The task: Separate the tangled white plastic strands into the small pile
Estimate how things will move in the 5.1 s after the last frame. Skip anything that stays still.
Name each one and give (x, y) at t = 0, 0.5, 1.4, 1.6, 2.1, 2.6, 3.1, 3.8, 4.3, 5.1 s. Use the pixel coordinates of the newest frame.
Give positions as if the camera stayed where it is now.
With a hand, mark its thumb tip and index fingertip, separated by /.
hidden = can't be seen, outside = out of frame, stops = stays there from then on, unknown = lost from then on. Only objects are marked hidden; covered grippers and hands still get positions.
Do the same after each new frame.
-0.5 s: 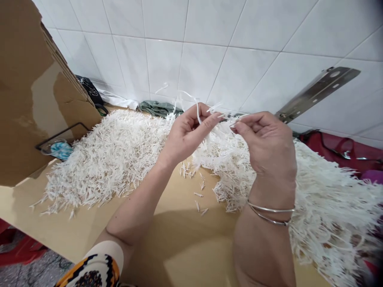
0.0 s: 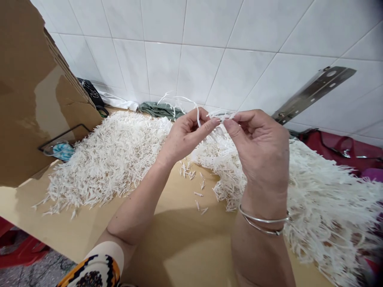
branched white plastic strand cluster: (208, 124) (214, 122) (214, 125) (215, 127) (228, 137) (219, 129) (218, 133) (217, 124) (217, 124) (220, 131)
left hand: (228, 118)/(207, 127) (236, 131)/(215, 136) (232, 133)/(216, 134) (234, 137)/(217, 143) (246, 142)/(225, 149) (236, 128)/(214, 139) (239, 135)/(213, 143) (235, 128)/(218, 136) (235, 131)/(212, 140) (233, 131)/(221, 140)
right hand: (223, 123)/(228, 122) (230, 121)/(237, 124) (250, 119)/(249, 107) (229, 125)/(229, 123) (245, 120)/(248, 117) (226, 129)/(229, 119) (236, 126)/(231, 126) (227, 131)/(230, 126) (231, 118)/(235, 124) (232, 128)/(233, 136)

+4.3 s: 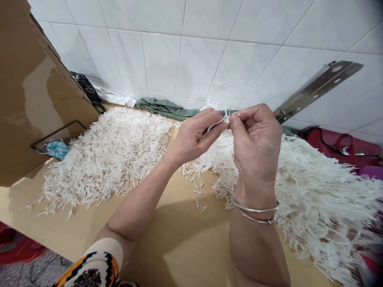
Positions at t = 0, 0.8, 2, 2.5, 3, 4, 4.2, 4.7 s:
branched white plastic strand cluster: (218, 121) (221, 128) (218, 129) (215, 126) (217, 124) (214, 121) (210, 121) (181, 114)
left hand: (238, 128)/(212, 138) (235, 129)/(222, 138) (215, 107)/(227, 118) (218, 105)/(220, 120) (238, 127)/(220, 135) (228, 116)/(232, 118) (225, 113)/(222, 120) (200, 109)/(194, 119)
right hand: (232, 114)/(236, 121) (234, 126)/(235, 134) (236, 126)/(236, 128) (227, 125)/(234, 123) (237, 118)/(236, 122) (234, 120)/(234, 123) (220, 124)/(222, 136) (197, 151)/(205, 167)

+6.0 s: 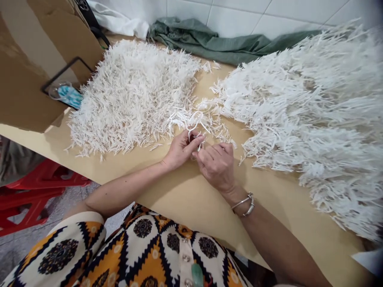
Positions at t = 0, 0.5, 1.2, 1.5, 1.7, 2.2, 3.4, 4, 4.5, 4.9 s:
branched white plastic strand cluster: (190, 124) (187, 123) (193, 126) (197, 127) (192, 126) (194, 128) (197, 126) (199, 131) (195, 127) (192, 125)
left hand: (206, 134)/(197, 137) (197, 123)/(193, 131) (189, 118)/(200, 129) (216, 146)/(207, 140) (209, 137)/(202, 135) (210, 137)/(205, 137) (208, 134)/(205, 132) (213, 150)/(203, 147) (206, 136)/(199, 135) (206, 134)/(203, 133)
right hand: (190, 156)/(196, 164) (215, 144)/(216, 132) (205, 146)/(212, 140) (211, 144)/(217, 146) (211, 146)/(217, 147) (213, 141)/(213, 141) (217, 140)/(214, 138) (223, 135)/(224, 133) (207, 146)/(209, 148) (209, 145)/(211, 149)

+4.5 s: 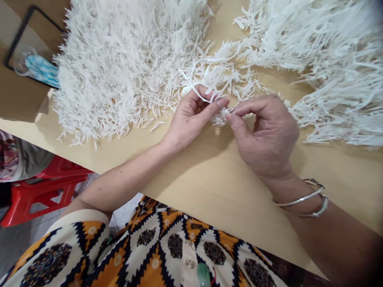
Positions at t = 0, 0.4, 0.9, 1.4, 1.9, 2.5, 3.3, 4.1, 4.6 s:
branched white plastic strand cluster: (208, 86) (203, 84) (204, 80) (196, 67) (207, 79) (198, 78) (198, 72) (198, 73) (206, 81)
left hand: (229, 98)/(216, 101) (229, 94)/(222, 97) (234, 102)/(228, 102) (216, 86)/(207, 96) (233, 95)/(225, 98) (233, 98)/(215, 105) (225, 86)/(215, 94) (219, 81)/(211, 90) (243, 93)/(223, 100)
right hand: (229, 115)/(234, 119) (233, 114)/(236, 120) (232, 110)/(232, 112) (204, 139)/(203, 142) (238, 107)/(236, 92) (218, 128)/(212, 130) (233, 118)/(230, 93) (223, 131)/(213, 123) (220, 123)/(223, 126)

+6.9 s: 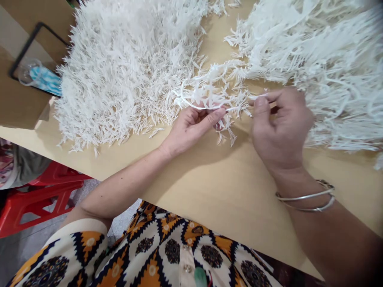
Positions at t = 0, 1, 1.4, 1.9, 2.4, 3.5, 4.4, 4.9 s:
branched white plastic strand cluster: (206, 96) (208, 96) (210, 101) (209, 96) (189, 83) (190, 82) (209, 134) (221, 140)
left hand: (229, 111)/(226, 117) (233, 116)/(226, 116) (237, 121)/(227, 120) (232, 113)/(223, 116) (208, 87)/(206, 103) (212, 93)/(208, 102) (234, 167)/(236, 161) (239, 178)/(237, 176)
right hand: (262, 98)/(255, 105) (241, 111)/(240, 122) (255, 105)/(250, 115) (223, 124)/(221, 127) (203, 149)/(199, 155) (198, 148)/(190, 139) (234, 114)/(246, 84) (240, 110)/(245, 91)

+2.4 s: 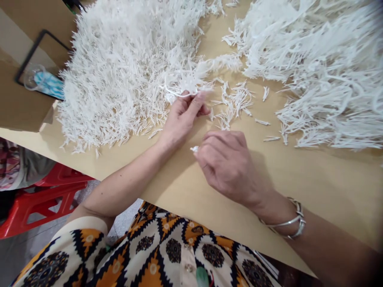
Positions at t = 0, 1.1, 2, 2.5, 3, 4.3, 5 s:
branched white plastic strand cluster: (187, 84) (188, 82) (207, 134) (220, 139) (231, 133) (216, 157) (217, 157)
left hand: (206, 88)/(204, 103) (209, 93)/(206, 103) (232, 167)/(235, 160) (238, 178)/(237, 176) (229, 133)/(239, 125) (240, 136)/(224, 120) (234, 123)/(223, 124)
right hand: (202, 149)/(197, 155) (197, 148)/(189, 139) (232, 114)/(243, 83) (238, 110)/(243, 91) (262, 108)/(271, 95) (234, 112)/(236, 107) (239, 108)/(243, 115)

